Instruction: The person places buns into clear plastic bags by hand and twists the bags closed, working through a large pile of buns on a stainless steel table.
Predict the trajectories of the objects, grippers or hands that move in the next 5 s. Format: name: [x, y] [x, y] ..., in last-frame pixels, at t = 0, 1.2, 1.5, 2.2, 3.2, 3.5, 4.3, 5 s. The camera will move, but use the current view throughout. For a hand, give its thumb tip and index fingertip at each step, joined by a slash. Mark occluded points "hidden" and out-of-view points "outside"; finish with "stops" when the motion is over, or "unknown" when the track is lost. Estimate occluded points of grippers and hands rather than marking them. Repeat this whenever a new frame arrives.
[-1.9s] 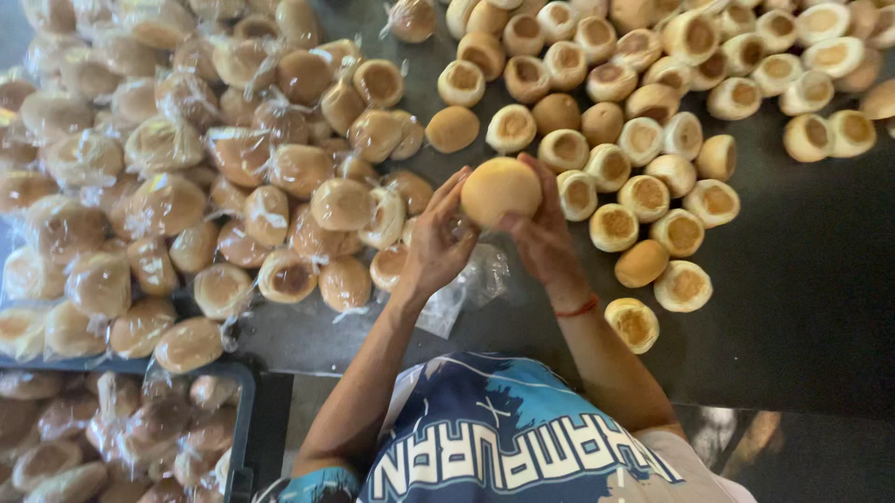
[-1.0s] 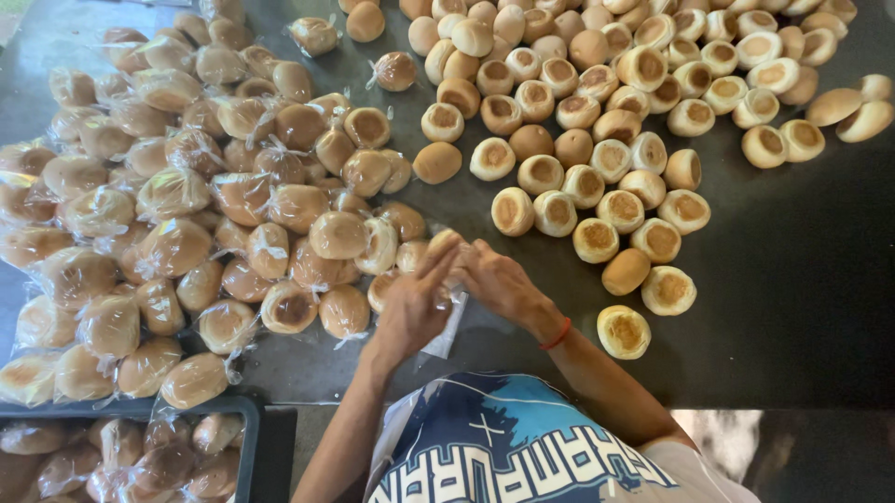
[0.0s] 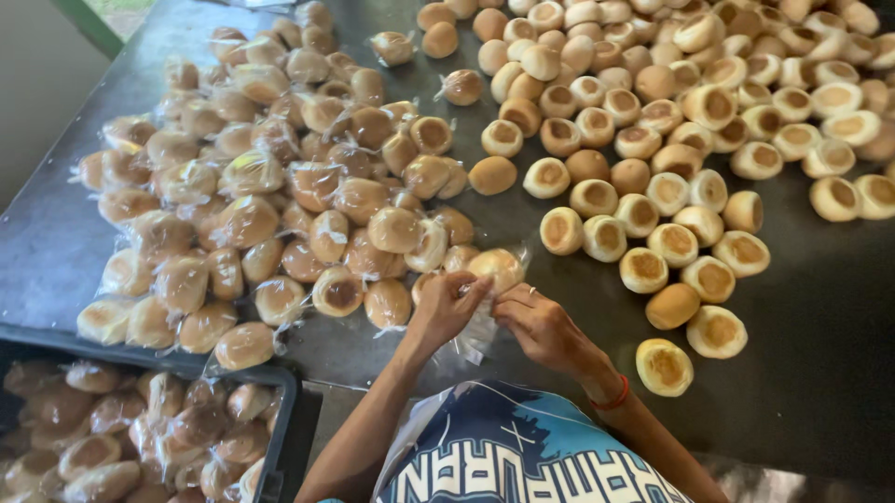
round golden bun: [494, 270] [493, 286] [411, 225] [289, 233] [310, 325] stops
round golden bun: [664, 366] [664, 366] [664, 366] [664, 366] [664, 366] [664, 366] [661, 345] [540, 293]
clear plastic bag: [496, 270] [489, 283] [406, 225] [289, 233] [310, 323] stops
clear plastic bag: hidden hidden hidden [513, 242] [502, 266] [513, 277] [546, 258] [510, 279]
left hand: [484, 284]/[478, 290] [490, 277]/[488, 270] [379, 200]/[362, 182] [483, 248]/[483, 234] [375, 291]/[380, 273] [494, 258]/[497, 258] [507, 258]/[521, 254] [507, 298]/[516, 255]
right hand: [501, 322]/[496, 316] [500, 268]/[500, 263] [501, 275]/[512, 240] [546, 234]/[543, 242] [524, 262]/[521, 264] [541, 264]/[547, 258] [636, 349]/[680, 329] [533, 319]/[542, 258]

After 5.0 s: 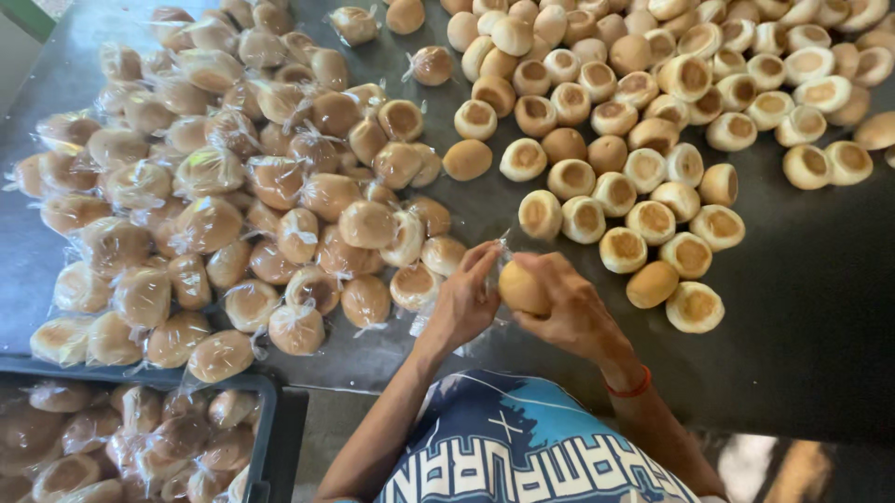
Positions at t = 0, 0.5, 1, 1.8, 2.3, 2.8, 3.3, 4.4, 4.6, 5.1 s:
round golden bun: [523, 286] [511, 278] [495, 281] [498, 255] [501, 326] [481, 279] [400, 196] [360, 156] stops
round golden bun: [540, 214] [540, 214] [540, 214] [540, 214] [540, 214] [540, 214] [540, 214] [543, 211] [533, 206] [487, 256]
clear plastic bag: [492, 272] [514, 259] [495, 277] [498, 258] [502, 316] [480, 274] [402, 194] [360, 156] stops
clear plastic bag: hidden hidden hidden hidden hidden hidden hidden [434, 246] [452, 249] [478, 249]
left hand: [491, 292]/[497, 248] [487, 299]/[495, 247] [495, 327]/[518, 287] [484, 268]/[480, 270] [495, 296]/[498, 281] [480, 274]/[480, 274] [391, 278]/[371, 244] [413, 262]/[404, 253] [427, 275]/[437, 261] [464, 272]/[466, 225]
right hand: [517, 312]/[523, 251] [505, 302]/[512, 266] [503, 308]/[504, 291] [525, 282]/[525, 280] [515, 277]/[508, 278] [486, 277]/[486, 268] [421, 219]/[420, 208] [524, 229]/[522, 191] [527, 214]/[538, 187] [485, 276]/[501, 229]

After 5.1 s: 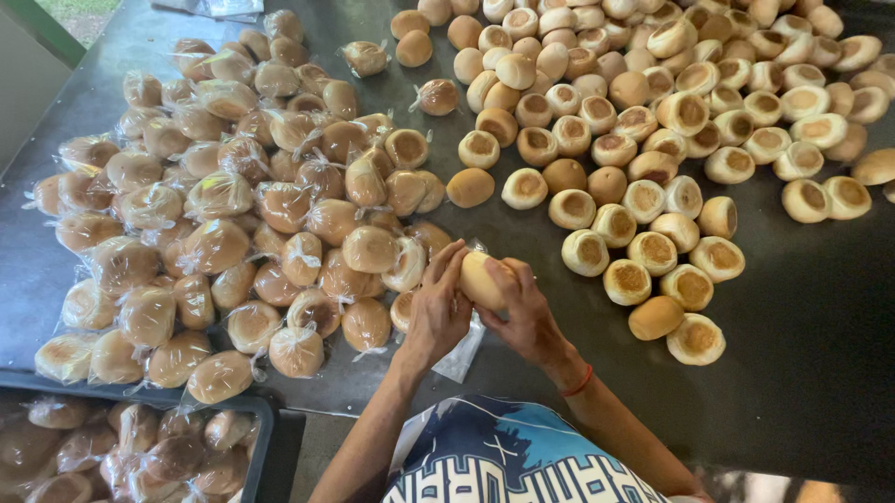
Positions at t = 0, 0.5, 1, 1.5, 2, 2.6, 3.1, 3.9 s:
round golden bun: [484, 279] [482, 269] [481, 259] [467, 307] [501, 360] [481, 333] [469, 302] [428, 207]
clear plastic bag: [475, 272] [479, 270] [482, 268] [465, 313] [501, 356] [479, 330] [464, 300] [430, 204]
left hand: [461, 294]/[465, 249] [471, 321]/[488, 278] [471, 310]/[472, 304] [459, 299]/[467, 311] [489, 331]/[486, 321] [479, 307]/[481, 295] [464, 289]/[473, 288] [436, 313]/[414, 275]
right hand: [482, 300]/[498, 253] [482, 314]/[487, 310] [529, 300]/[522, 299] [489, 345]/[482, 336] [500, 313]/[493, 317] [497, 288]/[495, 286] [478, 300]/[477, 277] [457, 214]/[458, 216]

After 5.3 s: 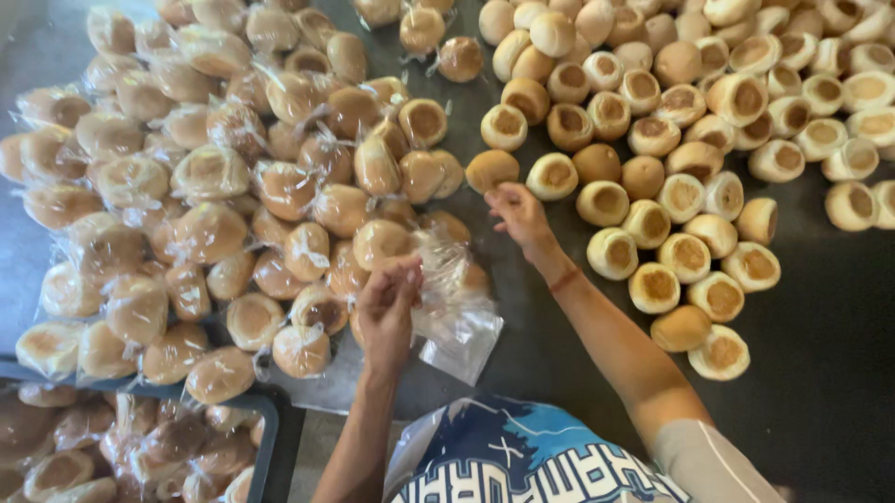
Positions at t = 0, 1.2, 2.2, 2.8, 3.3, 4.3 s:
round golden bun: [492, 170] [481, 285] [506, 234] [503, 316] [458, 301] [240, 143]
clear plastic bag: [445, 277] [475, 273] [502, 234] [499, 308] [458, 293] [240, 143]
left hand: [417, 278]/[416, 259] [457, 313]/[476, 259] [494, 277]/[491, 285] [500, 309]/[498, 299] [433, 274]/[433, 273] [502, 296]/[486, 236]
right hand: [494, 197]/[496, 191] [493, 325]/[487, 277] [520, 314]/[520, 306] [512, 302]/[503, 293] [493, 306]/[494, 304] [532, 300]/[530, 297]

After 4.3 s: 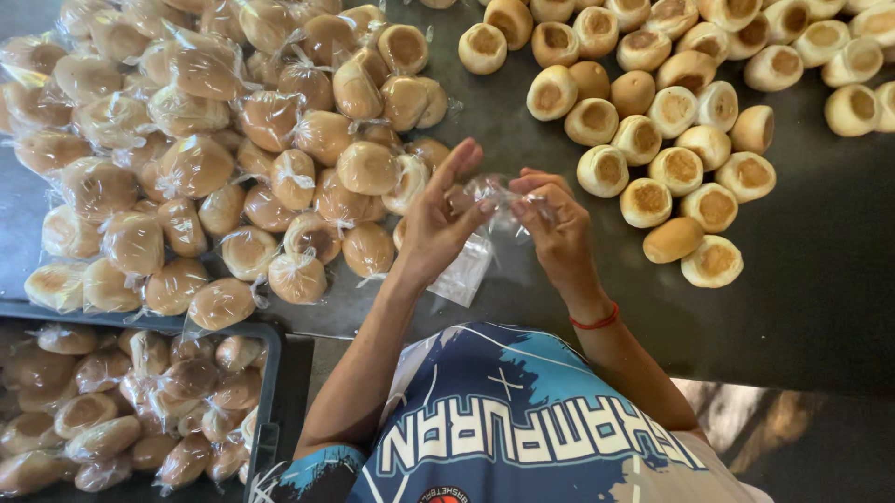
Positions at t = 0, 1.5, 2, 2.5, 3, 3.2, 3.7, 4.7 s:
round golden bun: [603, 170] [606, 179] [565, 190] [502, 227] [500, 237] [488, 275] [491, 195] [480, 246]
clear plastic bag: [498, 204] [478, 230] [472, 218] [502, 205] [498, 237] [487, 266] [490, 195] [478, 246]
left hand: [484, 207]/[466, 146] [464, 221]/[453, 201] [477, 233]/[478, 192] [472, 240]/[490, 192] [471, 251]/[502, 225] [476, 240]/[482, 224] [467, 221]/[454, 232] [478, 239]/[478, 238]
right hand: [514, 210]/[513, 208] [567, 193]/[599, 159] [579, 195]/[583, 169] [495, 256]/[503, 206] [504, 256]/[509, 243] [521, 254]/[516, 252] [507, 245]/[511, 241] [484, 238]/[484, 232]

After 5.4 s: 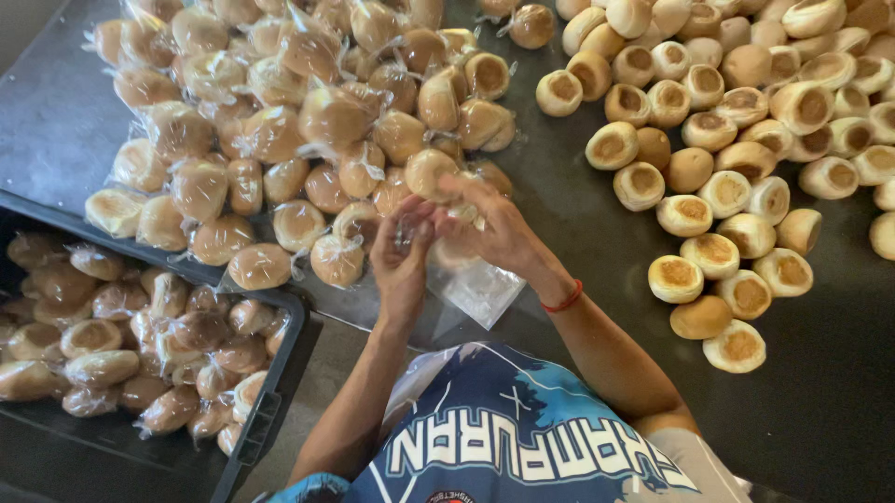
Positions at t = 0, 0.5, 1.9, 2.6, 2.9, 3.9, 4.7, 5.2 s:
round golden bun: [408, 205] [321, 157] stops
round golden bun: [674, 278] [674, 278] [674, 278] [674, 278] [674, 278] [663, 255] [550, 267] [549, 270]
clear plastic bag: [406, 205] [321, 157] stops
clear plastic bag: hidden [504, 223] [540, 244] [541, 249] [559, 253] [521, 262] [557, 232] [544, 269]
left hand: [428, 226]/[416, 198] [465, 214]/[468, 205] [521, 223]/[524, 218] [533, 243]/[530, 224] [537, 256]/[539, 251] [490, 265]/[506, 246] [519, 283]/[544, 233] [515, 277]/[547, 268]
right hand: [447, 215]/[446, 175] [539, 207]/[537, 214] [570, 232]/[562, 230] [557, 249]/[568, 255] [568, 254]/[572, 252] [678, 256]/[686, 245] [530, 286]/[550, 236] [545, 288]/[558, 266]

